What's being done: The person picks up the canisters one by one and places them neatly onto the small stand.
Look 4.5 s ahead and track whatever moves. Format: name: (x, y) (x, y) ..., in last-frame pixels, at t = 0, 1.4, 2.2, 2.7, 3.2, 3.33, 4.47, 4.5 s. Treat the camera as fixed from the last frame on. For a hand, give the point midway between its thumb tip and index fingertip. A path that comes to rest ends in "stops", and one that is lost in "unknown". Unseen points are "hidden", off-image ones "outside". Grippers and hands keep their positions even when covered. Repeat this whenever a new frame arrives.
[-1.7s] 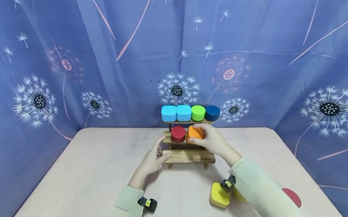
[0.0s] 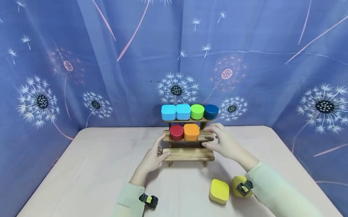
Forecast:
yellow square canister: (219, 191) (219, 191) (219, 190) (221, 183) (223, 176) (223, 174) (222, 151) (222, 150)
right hand: (205, 136) (219, 172) (218, 191) (220, 184) (222, 175) (222, 174) (222, 151) (222, 150)

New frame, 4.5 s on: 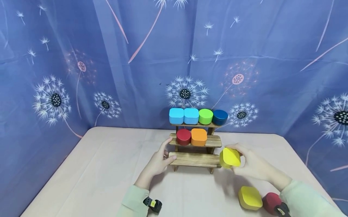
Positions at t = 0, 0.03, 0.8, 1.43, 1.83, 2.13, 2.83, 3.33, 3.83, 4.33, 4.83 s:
yellow square canister: (230, 158) (230, 157) (228, 146) (223, 141) (220, 140) (218, 139) (216, 138) stops
right hand: (230, 158) (230, 157) (228, 145) (225, 140) (221, 139) (219, 138) (218, 138) (218, 138) (219, 139) (230, 146) (237, 157)

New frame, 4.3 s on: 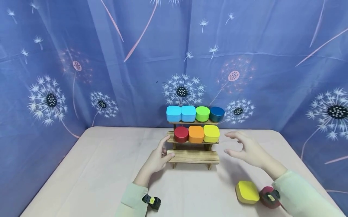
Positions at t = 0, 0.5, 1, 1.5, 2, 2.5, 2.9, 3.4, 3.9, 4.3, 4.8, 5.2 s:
yellow square canister: (247, 192) (247, 192) (247, 192) (247, 192) (247, 191) (241, 179) (233, 168) (225, 160) (220, 157) (216, 156) (209, 156) (200, 155)
right hand: (227, 142) (234, 153) (239, 167) (247, 189) (247, 194) (240, 181) (233, 170) (225, 162) (220, 157) (217, 157) (210, 156) (201, 155)

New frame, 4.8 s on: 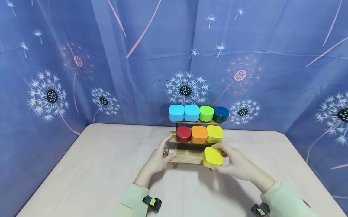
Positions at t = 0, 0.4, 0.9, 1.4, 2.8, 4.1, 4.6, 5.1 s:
yellow square canister: (213, 157) (203, 156) (196, 155) (188, 155) (184, 154) stops
right hand: (213, 158) (204, 156) (197, 155) (190, 155) (189, 158) (256, 168) (268, 183) (278, 197)

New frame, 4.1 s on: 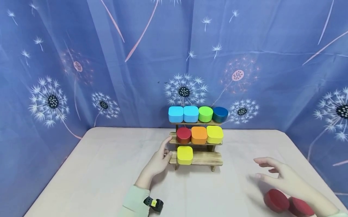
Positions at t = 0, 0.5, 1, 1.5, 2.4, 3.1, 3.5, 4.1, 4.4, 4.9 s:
red round canister: (276, 201) (276, 201) (274, 200) (274, 198) (252, 182) (244, 168) (242, 162) (232, 156) (228, 156) (221, 156)
red round canister: (300, 207) (300, 207) (300, 207) (291, 204) (265, 188) (261, 183) (264, 182) stops
right hand: (257, 167) (269, 182) (279, 196) (276, 197) (254, 180) (246, 166) (241, 161) (233, 155) (229, 155) (221, 154)

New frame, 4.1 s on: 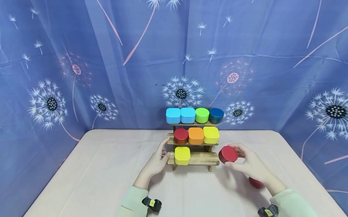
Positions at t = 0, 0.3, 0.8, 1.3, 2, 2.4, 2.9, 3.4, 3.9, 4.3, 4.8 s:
red round canister: (228, 155) (224, 155) (217, 155) (210, 155) (203, 155) (202, 156) (199, 156) stops
right hand: (229, 155) (225, 155) (217, 154) (211, 155) (207, 156) (205, 156) (202, 156) (205, 156) (215, 155) (230, 156) (248, 163)

